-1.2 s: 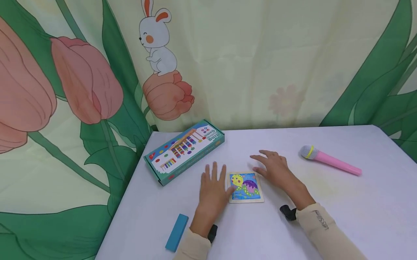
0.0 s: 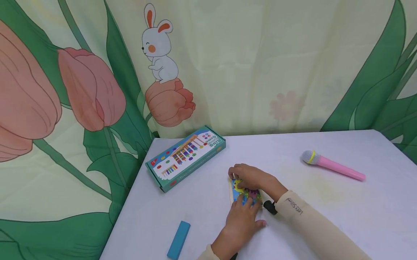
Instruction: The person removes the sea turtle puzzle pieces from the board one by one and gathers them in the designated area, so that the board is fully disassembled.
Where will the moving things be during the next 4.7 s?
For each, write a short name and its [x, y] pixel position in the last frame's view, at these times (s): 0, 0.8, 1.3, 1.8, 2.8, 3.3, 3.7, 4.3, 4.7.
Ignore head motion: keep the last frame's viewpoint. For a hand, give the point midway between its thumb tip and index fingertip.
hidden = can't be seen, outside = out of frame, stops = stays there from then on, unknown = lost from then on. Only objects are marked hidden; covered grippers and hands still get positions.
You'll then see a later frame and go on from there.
blue puzzle piece with part of yellow turtle head: [236, 183] [237, 182] [266, 175] stops
blue puzzle piece with yellow tab: [246, 183] [246, 183] [246, 183] [246, 183] [245, 181] [268, 170] [279, 175] stops
right hand: [237, 185] [239, 180] [267, 172] [265, 173] [243, 182] [271, 169] [282, 172] [272, 172] [253, 188]

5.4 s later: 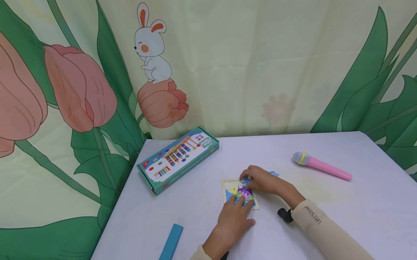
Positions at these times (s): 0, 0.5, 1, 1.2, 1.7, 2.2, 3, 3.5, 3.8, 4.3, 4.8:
blue corner puzzle piece with purple tip: [246, 183] [246, 182] [248, 182] [247, 183] [261, 173] [285, 174] stops
left hand: [257, 213] [257, 214] [257, 214] [257, 213] [257, 213] [256, 213] [259, 216] [258, 224] stops
right hand: [245, 185] [247, 182] [250, 181] [248, 182] [263, 170] [286, 172] [284, 168] [275, 169] [242, 184] [233, 194] [234, 190]

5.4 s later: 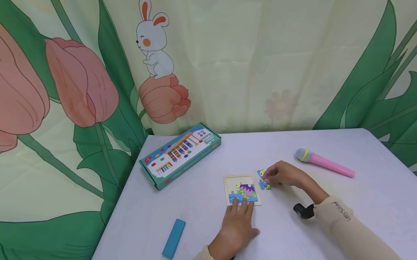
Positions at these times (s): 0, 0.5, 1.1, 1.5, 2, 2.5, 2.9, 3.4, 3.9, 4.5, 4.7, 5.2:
green, yellow and purple puzzle piece: [242, 190] [242, 190] [242, 189] [242, 187] [246, 184] [279, 184] [278, 185] hidden hidden [280, 186] stops
puzzle piece with purple turtle shell: [250, 188] [250, 188] [250, 188] [250, 188] [250, 188] [250, 188] [250, 188] [250, 188] [249, 187] [270, 179] [284, 179] [292, 183]
right hand: [268, 183] [270, 184] [245, 188] [242, 189] [251, 180] [280, 179] [281, 181] [258, 186] [252, 188] [274, 179] [287, 180] [297, 181]

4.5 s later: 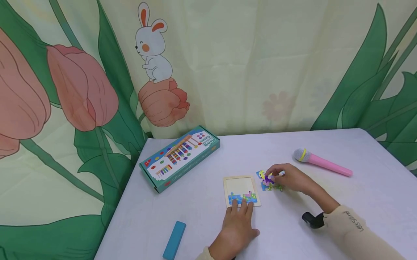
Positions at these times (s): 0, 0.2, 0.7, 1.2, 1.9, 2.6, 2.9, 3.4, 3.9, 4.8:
puzzle piece with purple turtle shell: [269, 179] [283, 179] [291, 183] stops
blue water corner puzzle piece: [233, 199] [233, 199] [233, 199] [233, 199] [233, 199] [233, 197] [233, 197] [268, 200] stops
left hand: [259, 220] [259, 220] [259, 220] [258, 220] [229, 192] stops
right hand: [273, 180] [286, 180] [295, 181] [292, 179] [235, 196] [235, 197] [237, 193] [270, 195] [270, 195] [247, 195]

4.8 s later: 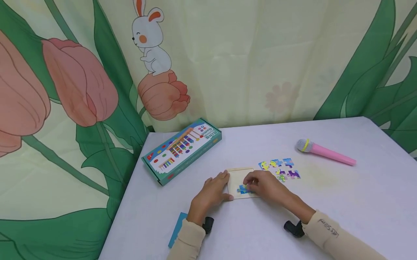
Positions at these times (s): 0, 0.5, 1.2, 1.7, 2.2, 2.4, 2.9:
blue water edge puzzle piece with green spot: [244, 189] [285, 182] [287, 189] stops
blue corner puzzle piece with pink and green: [254, 188] [254, 188] [254, 188] [253, 187] [265, 185] [288, 185] [301, 187]
right hand: [250, 187] [289, 180] [283, 185] [255, 188] [269, 181] [289, 178] [305, 183]

